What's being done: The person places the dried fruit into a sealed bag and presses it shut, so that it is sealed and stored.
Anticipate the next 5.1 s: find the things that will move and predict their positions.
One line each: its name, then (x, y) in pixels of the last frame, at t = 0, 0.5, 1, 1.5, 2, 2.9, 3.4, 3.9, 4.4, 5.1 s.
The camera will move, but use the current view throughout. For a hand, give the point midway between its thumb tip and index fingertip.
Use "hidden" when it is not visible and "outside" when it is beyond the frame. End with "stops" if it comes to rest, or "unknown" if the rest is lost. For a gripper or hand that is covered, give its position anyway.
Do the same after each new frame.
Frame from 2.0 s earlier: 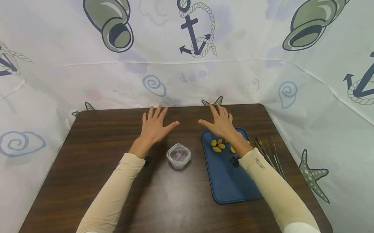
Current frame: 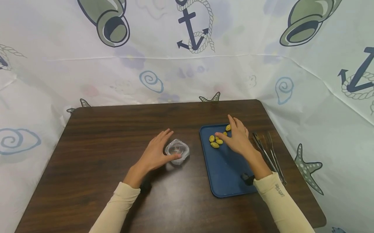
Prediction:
metal tongs: (269, 155) (269, 155) (269, 155) (269, 155) (273, 155) (266, 153) (261, 155) (260, 155) (259, 156) (255, 155)
yellow dried fruit: hidden hidden (243, 140) (243, 140) (243, 140) (243, 140) (243, 140) (243, 140) (240, 138) (232, 135)

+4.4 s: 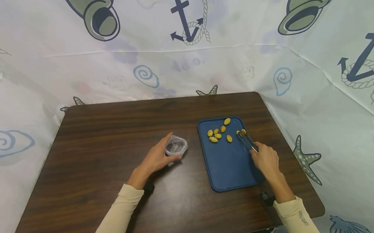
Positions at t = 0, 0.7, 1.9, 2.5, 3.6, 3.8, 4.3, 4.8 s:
metal tongs: (257, 151) (253, 151) (234, 153) (223, 153) (208, 154) (211, 154) (220, 154) (229, 154)
yellow dried fruit: (238, 133) (230, 130) (208, 132) (194, 136) (180, 142) (180, 146) stops
right hand: (247, 146) (241, 143) (220, 147) (208, 148) (195, 151) (197, 150) (205, 149) (214, 148)

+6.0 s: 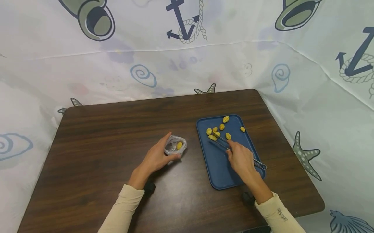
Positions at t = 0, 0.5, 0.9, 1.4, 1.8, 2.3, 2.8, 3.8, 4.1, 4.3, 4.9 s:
metal tongs: (234, 151) (235, 150) (233, 149) (230, 149) (224, 150) (218, 150) (213, 150) (206, 149) (212, 149) (216, 149) (228, 148)
yellow dried fruit: (212, 138) (212, 137) (209, 133) (204, 133) (199, 134) (192, 136) (186, 138) (175, 144) (172, 147) stops
right hand: (222, 146) (221, 146) (219, 143) (215, 143) (209, 145) (203, 146) (198, 146) (193, 146) (198, 145) (203, 144) (214, 142)

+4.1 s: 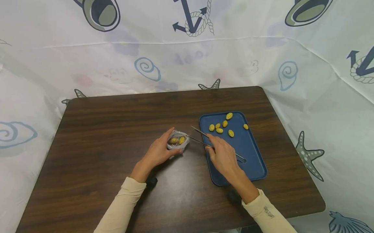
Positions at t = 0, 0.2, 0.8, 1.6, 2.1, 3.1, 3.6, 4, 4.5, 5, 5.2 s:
metal tongs: (214, 146) (219, 145) (230, 145) (239, 147) (240, 149) (237, 147) (234, 147) (230, 146) (224, 146) (215, 144) (211, 144)
yellow dried fruit: (220, 130) (220, 130) (220, 130) (220, 130) (221, 131) (215, 129) (210, 130) (205, 130) (199, 131) (189, 130) (185, 132)
right hand: (201, 141) (206, 140) (217, 139) (226, 140) (227, 142) (224, 140) (219, 141) (214, 141) (208, 140) (198, 139) (195, 140)

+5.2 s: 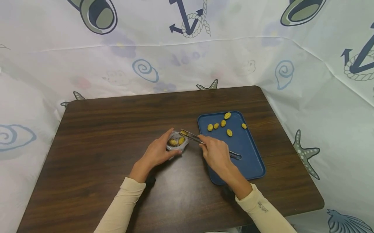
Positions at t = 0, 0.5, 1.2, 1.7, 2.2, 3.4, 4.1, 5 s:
metal tongs: (209, 144) (205, 145) (215, 144) (221, 143) (225, 142) (228, 144) (232, 142) (227, 143)
yellow dried fruit: (183, 133) (179, 136) (177, 145) stops
right hand: (194, 140) (190, 142) (200, 139) (207, 137) (212, 136) (216, 137) (219, 137) (213, 138)

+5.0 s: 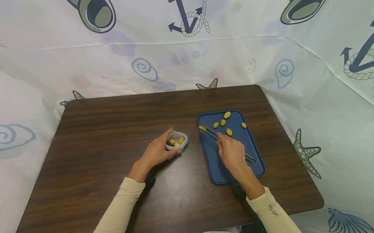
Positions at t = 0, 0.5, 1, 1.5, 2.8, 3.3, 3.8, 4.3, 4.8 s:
metal tongs: (226, 144) (220, 146) (215, 147) (210, 147) (215, 145) (224, 145) (233, 145) (241, 146) (247, 149)
yellow dried fruit: (202, 128) (196, 131) (190, 133) (184, 134) (177, 141) stops
right hand: (211, 138) (206, 141) (200, 142) (195, 143) (201, 140) (210, 139) (219, 139) (227, 140) (233, 141)

